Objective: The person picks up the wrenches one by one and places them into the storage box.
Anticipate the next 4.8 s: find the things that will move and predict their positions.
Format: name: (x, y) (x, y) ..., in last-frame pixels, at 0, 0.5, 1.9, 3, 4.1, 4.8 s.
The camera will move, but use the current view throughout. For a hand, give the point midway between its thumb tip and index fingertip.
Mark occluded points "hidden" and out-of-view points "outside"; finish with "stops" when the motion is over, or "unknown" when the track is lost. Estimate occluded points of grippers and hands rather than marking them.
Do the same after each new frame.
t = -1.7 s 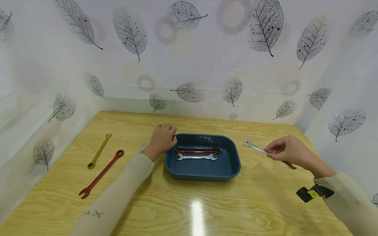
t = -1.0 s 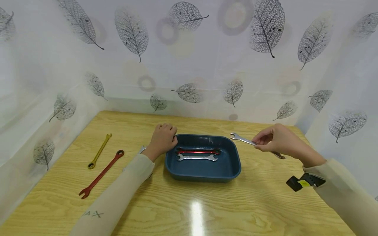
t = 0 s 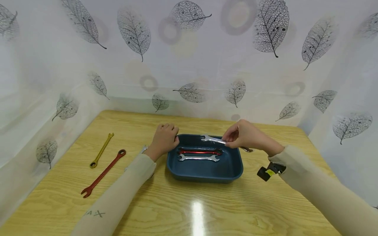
larger silver open-end wrench: (227, 143) (213, 145) (201, 148) (198, 152) stops
right hand: (225, 144) (212, 147) (199, 148) (196, 153) (195, 157) (195, 157)

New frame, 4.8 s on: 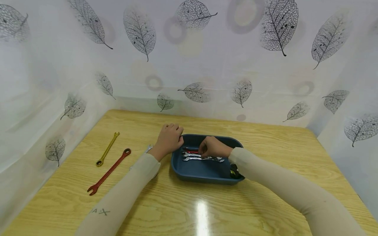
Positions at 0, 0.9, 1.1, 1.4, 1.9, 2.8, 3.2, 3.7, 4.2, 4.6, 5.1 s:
right hand: (200, 157) (201, 151) (201, 150) (202, 149) (211, 140) (235, 134) (241, 136) (243, 141) (242, 143) stops

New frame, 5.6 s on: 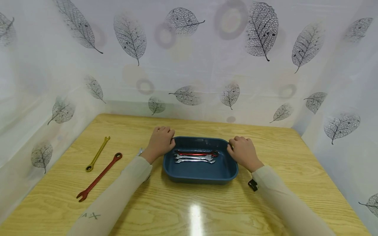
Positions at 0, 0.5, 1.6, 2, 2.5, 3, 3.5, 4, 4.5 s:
left hand: (171, 139) (171, 139) (170, 139) (171, 139) (173, 136) (172, 137) (168, 138) (156, 140) (146, 139)

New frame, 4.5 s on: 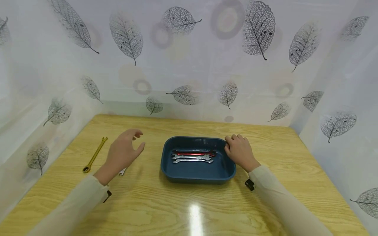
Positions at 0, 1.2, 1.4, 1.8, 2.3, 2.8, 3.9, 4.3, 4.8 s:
left hand: (143, 139) (132, 150) (133, 153) (132, 159) (132, 161) stops

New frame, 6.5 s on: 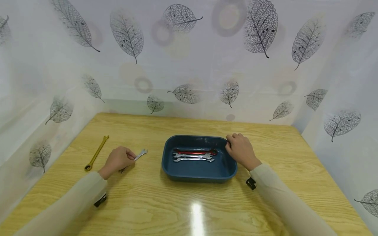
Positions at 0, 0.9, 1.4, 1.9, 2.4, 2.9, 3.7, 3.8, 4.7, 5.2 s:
small silver open-end wrench: (133, 161) (133, 160) (133, 160) (132, 161) (132, 161) (133, 159) (143, 147) (147, 144) (178, 138) (194, 140)
left hand: (134, 163) (133, 162) (132, 163) (132, 163) (132, 163) (132, 163) (142, 149) (146, 147) (177, 139) (193, 141)

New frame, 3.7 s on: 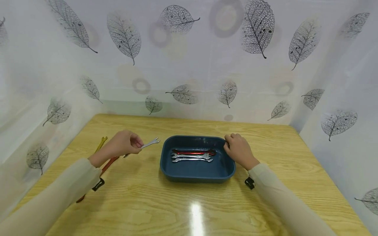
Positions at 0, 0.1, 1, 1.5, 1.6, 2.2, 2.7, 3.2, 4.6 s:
small silver open-end wrench: (142, 147) (146, 145) (176, 138) (192, 140) (195, 142) (201, 148) (202, 155) (207, 159) (209, 164)
left hand: (140, 149) (145, 147) (175, 140) (191, 142) (193, 143) (200, 149) (202, 156) (209, 160) (211, 166)

